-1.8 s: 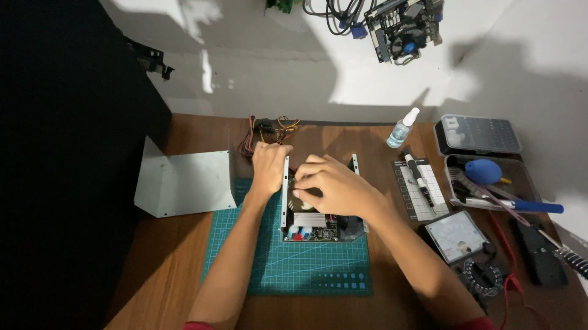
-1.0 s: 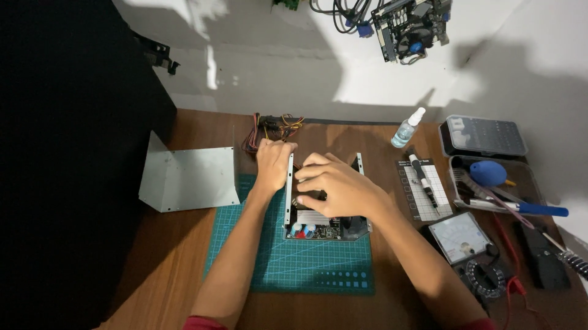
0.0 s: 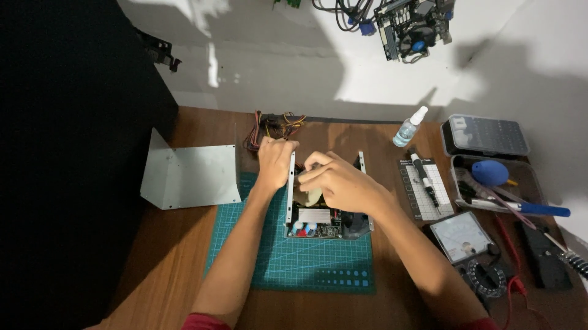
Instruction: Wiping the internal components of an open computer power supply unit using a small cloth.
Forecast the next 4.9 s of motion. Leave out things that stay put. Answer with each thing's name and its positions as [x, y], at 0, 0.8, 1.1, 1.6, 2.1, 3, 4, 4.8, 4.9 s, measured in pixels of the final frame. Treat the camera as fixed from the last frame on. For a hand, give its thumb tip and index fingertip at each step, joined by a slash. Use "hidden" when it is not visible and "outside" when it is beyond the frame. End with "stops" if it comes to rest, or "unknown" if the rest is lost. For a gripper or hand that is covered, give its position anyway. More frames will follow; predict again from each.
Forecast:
small beige cloth: [308, 193] [303, 196] [305, 206] [308, 194] [304, 198] [307, 189] [307, 186] stops
left hand: [292, 144]/[297, 148] [293, 143]/[296, 154] [293, 142]/[298, 152] [291, 145]/[298, 152] [292, 141]/[298, 155] [298, 150]/[296, 148] [292, 147]/[295, 150] [302, 166]/[296, 147] [299, 153]/[295, 149]
right hand: [327, 181]/[300, 191] [315, 197]/[303, 212] [315, 207]/[313, 213] [306, 196]/[293, 200] [313, 194]/[311, 207] [304, 198]/[307, 197] [308, 188]/[304, 189] stops

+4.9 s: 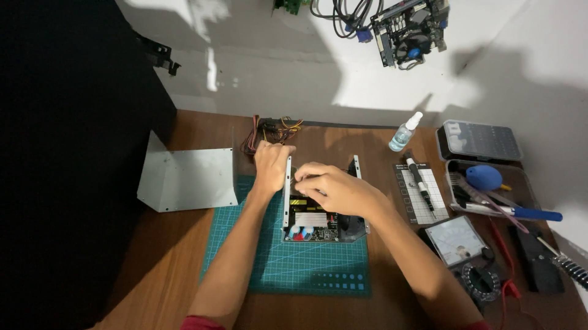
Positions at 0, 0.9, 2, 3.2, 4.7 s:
right hand: [306, 192]/[301, 196] [309, 186]/[305, 193] [322, 188]/[298, 192] [316, 187]/[299, 193] [317, 186]/[297, 187]

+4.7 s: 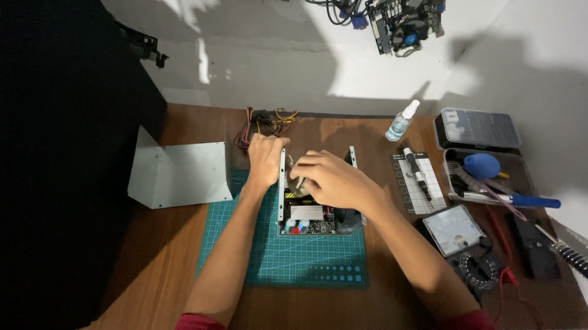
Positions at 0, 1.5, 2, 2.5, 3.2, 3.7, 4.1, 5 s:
right hand: [311, 179]/[291, 180] [313, 180]/[296, 186] [312, 175]/[299, 184] [311, 177]/[294, 183] [308, 182]/[296, 189] [313, 180]/[309, 190] [307, 180]/[306, 186] [298, 187]/[299, 190]

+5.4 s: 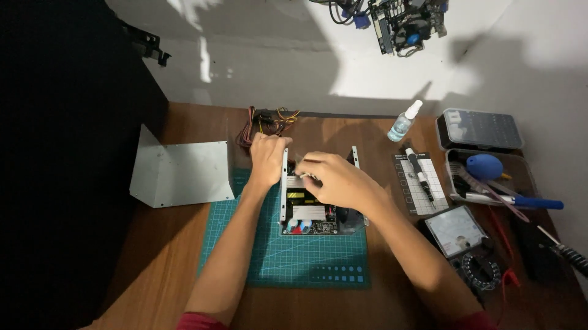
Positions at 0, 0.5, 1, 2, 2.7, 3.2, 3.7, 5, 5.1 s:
small beige cloth: [302, 171] [306, 173] [304, 170] [303, 179] [303, 183] [300, 184] stops
right hand: [306, 177]/[300, 179] [315, 174]/[295, 167] [313, 174]/[290, 156] [306, 184]/[308, 187] [313, 177]/[304, 184] [314, 175]/[294, 183] [313, 177]/[293, 182] [311, 178]/[289, 177] [312, 178]/[289, 178]

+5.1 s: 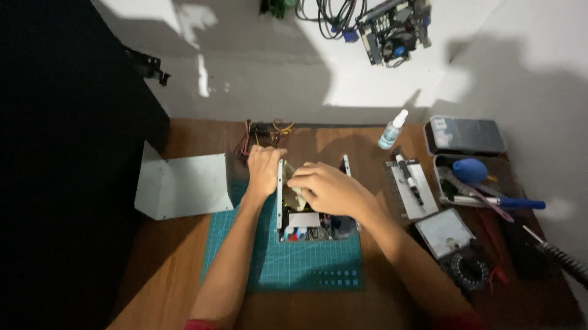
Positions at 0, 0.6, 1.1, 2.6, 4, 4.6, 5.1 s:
small beige cloth: [294, 190] [295, 188] [297, 189] [299, 179] [306, 187] [310, 187] [304, 187]
right hand: [306, 187]/[285, 187] [297, 193]/[289, 190] [296, 190]/[293, 187] [305, 187]/[308, 192] [300, 216]/[301, 194] [297, 216]/[306, 198] [295, 214]/[299, 197]

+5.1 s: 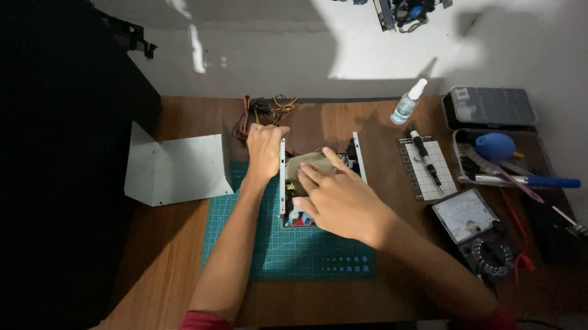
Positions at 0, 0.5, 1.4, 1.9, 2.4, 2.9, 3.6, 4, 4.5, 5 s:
small beige cloth: [308, 169] [304, 169] [304, 163] [314, 161] [316, 165] [313, 163] [317, 166] [318, 165] [317, 158] [317, 158]
right hand: [298, 200]/[302, 179] [303, 195]/[302, 178] [306, 178]/[298, 178] [302, 198]/[296, 179] [311, 192]/[311, 179] [295, 194]/[292, 180] [312, 188]/[310, 178] [322, 185]/[319, 174] [303, 185]/[295, 179] [309, 183]/[300, 179]

